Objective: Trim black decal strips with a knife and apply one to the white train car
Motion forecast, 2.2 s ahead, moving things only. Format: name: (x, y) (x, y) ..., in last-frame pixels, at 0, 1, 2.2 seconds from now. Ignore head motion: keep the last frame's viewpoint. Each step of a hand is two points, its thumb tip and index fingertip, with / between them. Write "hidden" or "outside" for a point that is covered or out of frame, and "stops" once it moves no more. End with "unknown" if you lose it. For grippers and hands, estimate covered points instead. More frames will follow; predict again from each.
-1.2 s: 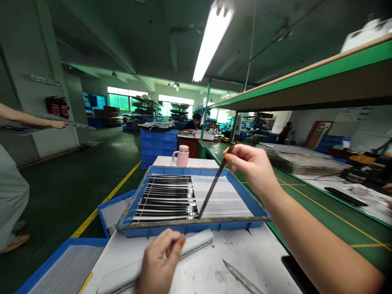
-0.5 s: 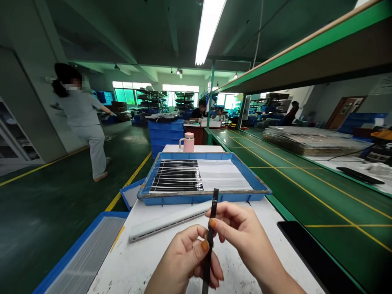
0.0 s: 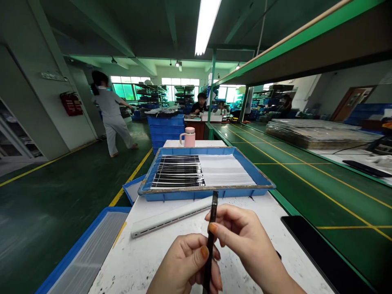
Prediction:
left hand: (210, 242)/(218, 259) (213, 252)/(221, 271) (213, 253)/(220, 271)
right hand: (206, 226)/(205, 223) (210, 230)/(207, 225) (214, 211)/(212, 205)

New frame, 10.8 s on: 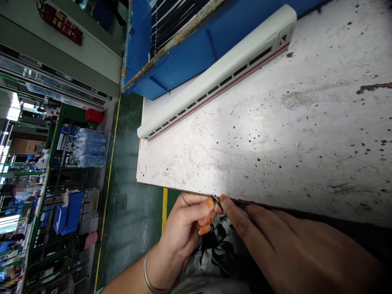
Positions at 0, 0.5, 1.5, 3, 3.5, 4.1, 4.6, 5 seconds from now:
black decal strip: (214, 198) (214, 198) (214, 199) (194, 238) (193, 242) (192, 254) hidden hidden
metal trimming knife: (221, 205) (221, 205) (220, 205) (229, 202) (229, 203) (223, 206) (219, 207) (218, 205)
left hand: (218, 200)/(210, 223) (218, 201)/(210, 222) (218, 200)/(211, 222) (210, 198)/(215, 218) (212, 198)/(222, 214) (211, 201)/(214, 225) (211, 199)/(198, 224) (211, 198)/(199, 225)
right hand: (249, 228)/(225, 201) (251, 230)/(225, 198) (252, 229)/(225, 199) (270, 244)/(222, 199) (262, 242)/(221, 199) (262, 241)/(222, 199) (231, 251)/(222, 201) (233, 238)/(221, 206)

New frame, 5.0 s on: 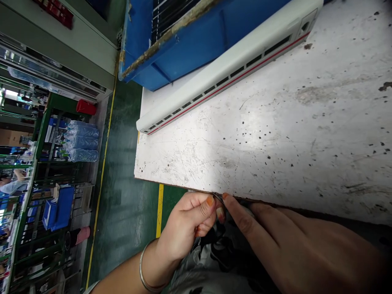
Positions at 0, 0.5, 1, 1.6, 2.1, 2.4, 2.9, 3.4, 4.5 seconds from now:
left hand: (217, 196)/(203, 224) (217, 195)/(205, 225) (218, 194)/(203, 225) (218, 194)/(202, 225) (218, 194)/(206, 225) (219, 194)/(202, 224) (218, 196)/(205, 224) (218, 194)/(208, 226) (208, 194)/(208, 219)
right hand: (241, 237)/(227, 205) (232, 256)/(228, 197) (228, 243)/(230, 205) (228, 249)/(228, 201) (228, 234)/(229, 202) (230, 239)/(228, 193) (231, 239)/(231, 205) (245, 222)/(226, 190) (265, 247)/(226, 195)

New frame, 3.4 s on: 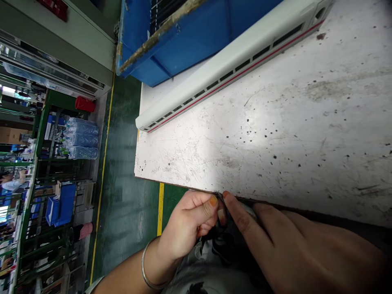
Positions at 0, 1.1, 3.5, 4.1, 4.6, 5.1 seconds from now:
metal trimming knife: (224, 203) (227, 199) hidden (221, 200) (215, 201) (215, 200)
left hand: (220, 195)/(210, 227) (210, 194)/(210, 219) (193, 205)/(214, 216) (209, 198)/(212, 218) (210, 194)/(202, 221) (211, 194)/(205, 221)
right hand: (248, 223)/(229, 190) (269, 248)/(229, 196) unknown

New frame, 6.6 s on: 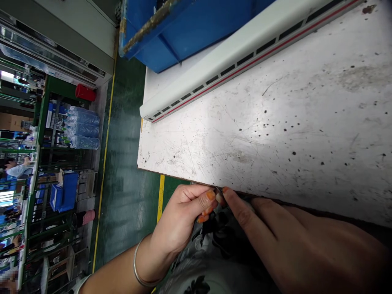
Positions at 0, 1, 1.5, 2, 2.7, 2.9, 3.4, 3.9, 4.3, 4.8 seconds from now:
right hand: (242, 233)/(228, 191) (253, 227)/(232, 188) (237, 237)/(227, 189) (240, 238)/(229, 189) (237, 230)/(227, 189) (247, 223)/(230, 188) (251, 222)/(230, 187) (249, 227)/(230, 188) (258, 223)/(230, 189) (265, 228)/(228, 193)

